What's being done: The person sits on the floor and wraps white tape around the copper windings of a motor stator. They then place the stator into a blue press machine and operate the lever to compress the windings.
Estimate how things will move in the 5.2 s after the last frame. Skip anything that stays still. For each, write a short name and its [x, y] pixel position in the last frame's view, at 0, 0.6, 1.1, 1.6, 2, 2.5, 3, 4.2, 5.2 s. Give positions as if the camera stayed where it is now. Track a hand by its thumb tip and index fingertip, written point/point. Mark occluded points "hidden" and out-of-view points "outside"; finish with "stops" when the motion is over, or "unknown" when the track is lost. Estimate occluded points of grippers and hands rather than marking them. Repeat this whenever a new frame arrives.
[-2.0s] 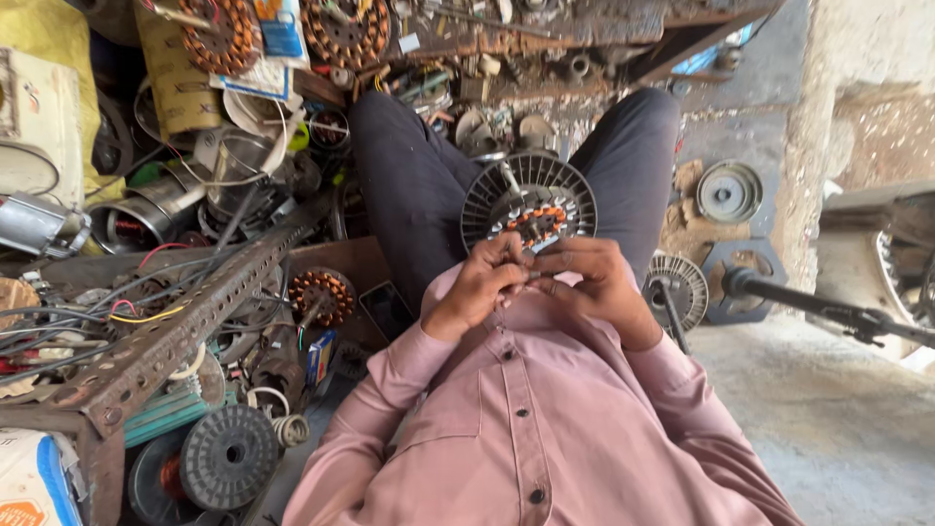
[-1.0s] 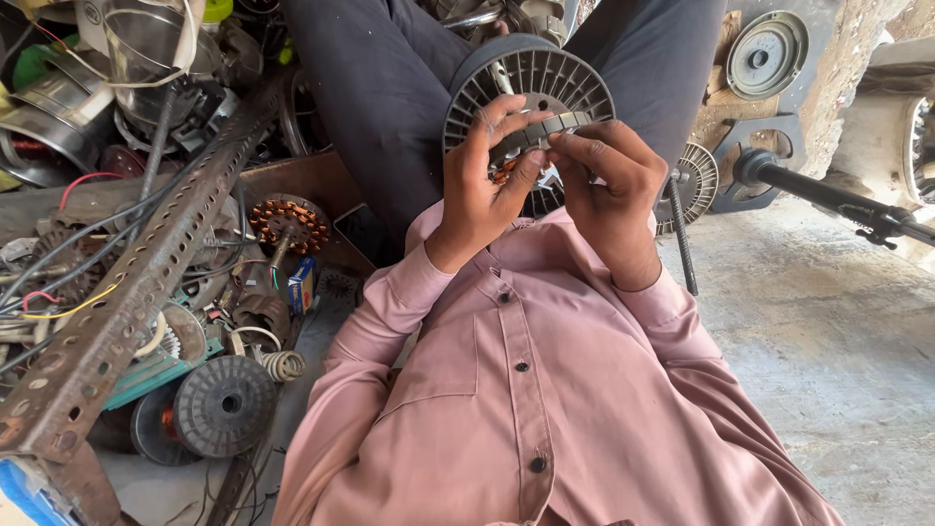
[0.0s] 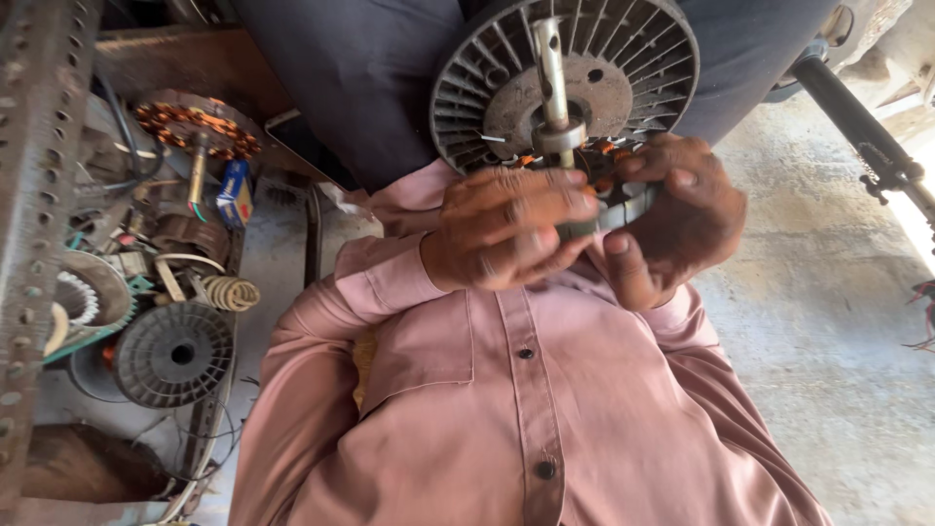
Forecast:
copper-wound stator with white insulation and steel shaft: [587, 197] [595, 245] [650, 351] hidden hidden hidden hidden hidden hidden
large black ribbed plastic spool: [562, 88] [562, 88] [562, 88] [562, 88] [562, 88] [539, 139] outside outside hidden
left hand: [592, 235]/[552, 224] [500, 195]/[480, 19] [553, 240]/[539, 13] unknown
right hand: [615, 228]/[688, 173] [662, 212]/[698, 107] [731, 260]/[746, 114] [864, 224]/[908, 87] [763, 139]/[800, 75] [629, 103]/[638, 60] [838, 307]/[821, 174] outside outside

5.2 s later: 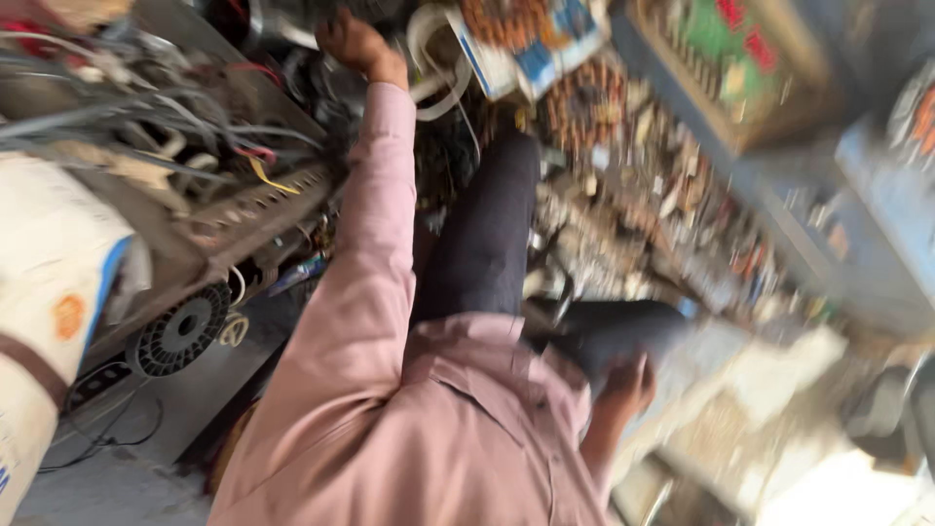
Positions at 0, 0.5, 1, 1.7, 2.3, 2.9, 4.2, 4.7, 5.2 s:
left hand: outside/[315, 2] [521, 237]/[526, 237] [523, 162]/[537, 150] [527, 147]/[560, 143] [539, 153]/[571, 149] [536, 162]/[562, 152] [465, 148]/[494, 142] unknown
right hand: [648, 342]/[639, 331] [644, 303]/[646, 294] [669, 367]/[665, 350] [687, 382]/[677, 354] [673, 390]/[670, 363] [671, 370]/[671, 347] unknown

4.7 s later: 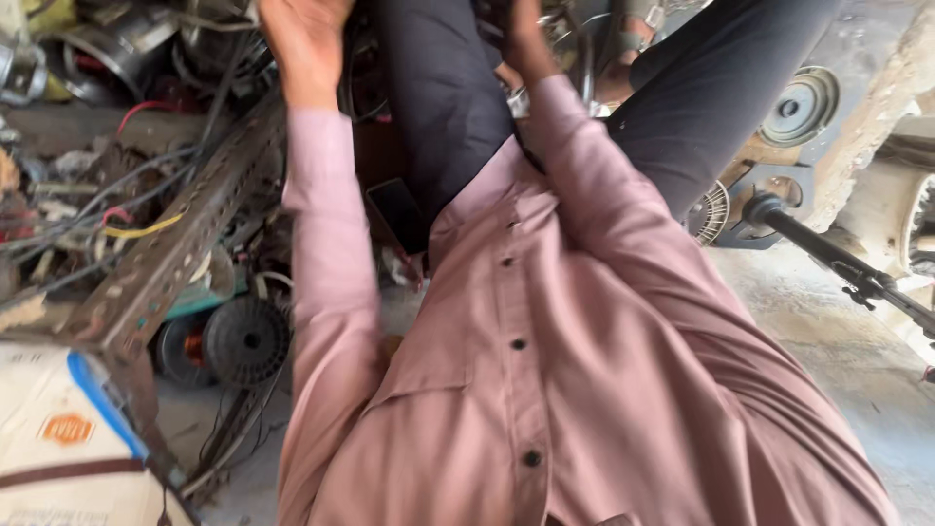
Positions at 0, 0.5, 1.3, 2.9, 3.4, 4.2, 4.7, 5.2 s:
right hand: outside [608, 58]/[596, 56] [607, 95]/[610, 100] [710, 116]/[715, 108] [667, 103]/[669, 57] outside unknown

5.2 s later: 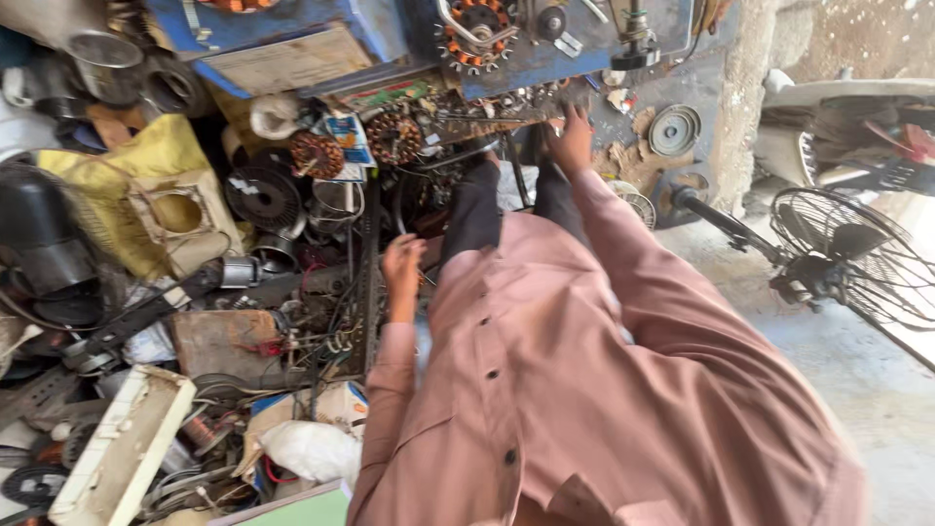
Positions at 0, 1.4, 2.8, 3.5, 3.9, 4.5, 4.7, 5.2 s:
copper-wound stator with white insulation and steel shaft: [476, 32] [476, 32] [476, 32] [492, 45] [494, 43] [496, 35] stops
bent metal lever arm of the blue machine: [475, 41] [475, 41] [475, 41] [497, 30] [498, 41] outside outside outside
left hand: [414, 244]/[412, 236] [447, 160]/[452, 158] [430, 159]/[432, 150] [490, 67]/[496, 44] [497, 60]/[494, 35] [477, 34]/[472, 12] [477, 26]/outside [478, 29]/outside
right hand: [545, 119]/[557, 98] [540, 78]/[557, 66] [596, 140]/[593, 141] [506, 75]/[505, 89] [506, 60]/[499, 66] [507, 70]/[506, 81] [495, 49]/[496, 57] [496, 32]/[488, 38]

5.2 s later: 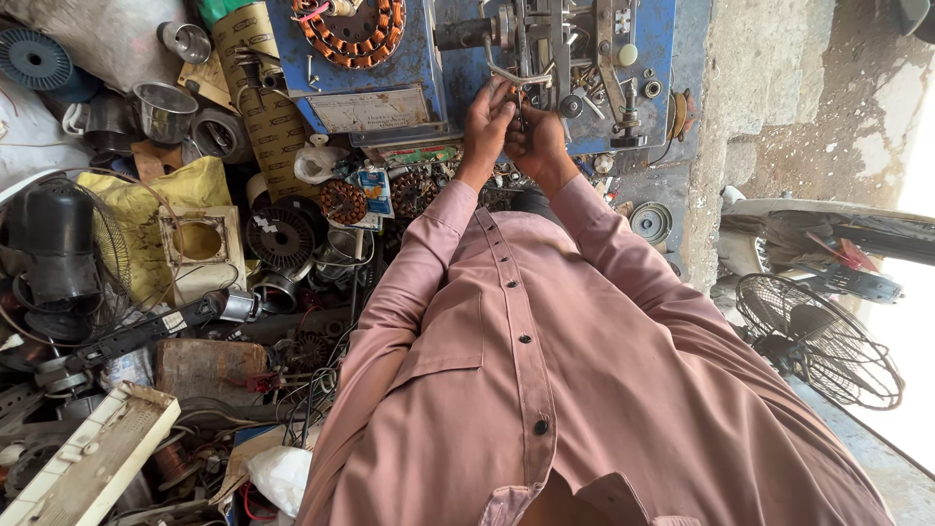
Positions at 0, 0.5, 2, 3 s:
copper-wound stator with white insulation and steel shaft: [510, 108] [508, 116] [508, 130] [507, 131]
bent metal lever arm of the blue machine: [520, 80] [518, 91] [508, 46] [516, 4]
left hand: [510, 102]/[502, 71] [506, 102]/[506, 76] [505, 76]/[492, 69] [508, 79]/[494, 70]
right hand: [524, 106]/[519, 109] [522, 104]/[521, 108] [550, 79]/[541, 67] [525, 13]/[533, 17]

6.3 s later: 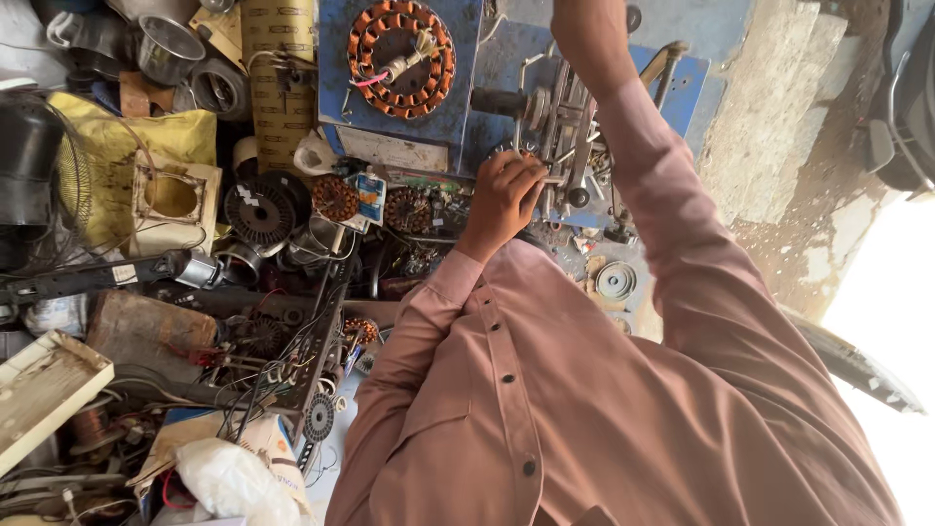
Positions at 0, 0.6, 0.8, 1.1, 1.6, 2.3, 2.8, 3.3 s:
copper-wound stator with white insulation and steel shaft: [511, 165] [529, 156] [522, 155] [521, 183] stops
bent metal lever arm of the blue machine: [532, 175] [549, 154] [542, 161] [543, 175] stops
left hand: [541, 181]/[544, 168] [550, 168]/[551, 155] [551, 162]/[549, 146] [547, 84]/[547, 50] [538, 88]/[552, 50] [542, 99]/[552, 64] [534, 101]/[543, 74] [539, 100]/[547, 62]
right hand: [564, 10]/[562, 13] [533, 18]/[531, 11] [543, 7]/[541, 3] [557, 38]/[561, 25] [567, 33]/[562, 25] [570, 42]/[575, 37] [562, 46]/[563, 43] [543, 51]/[536, 41]

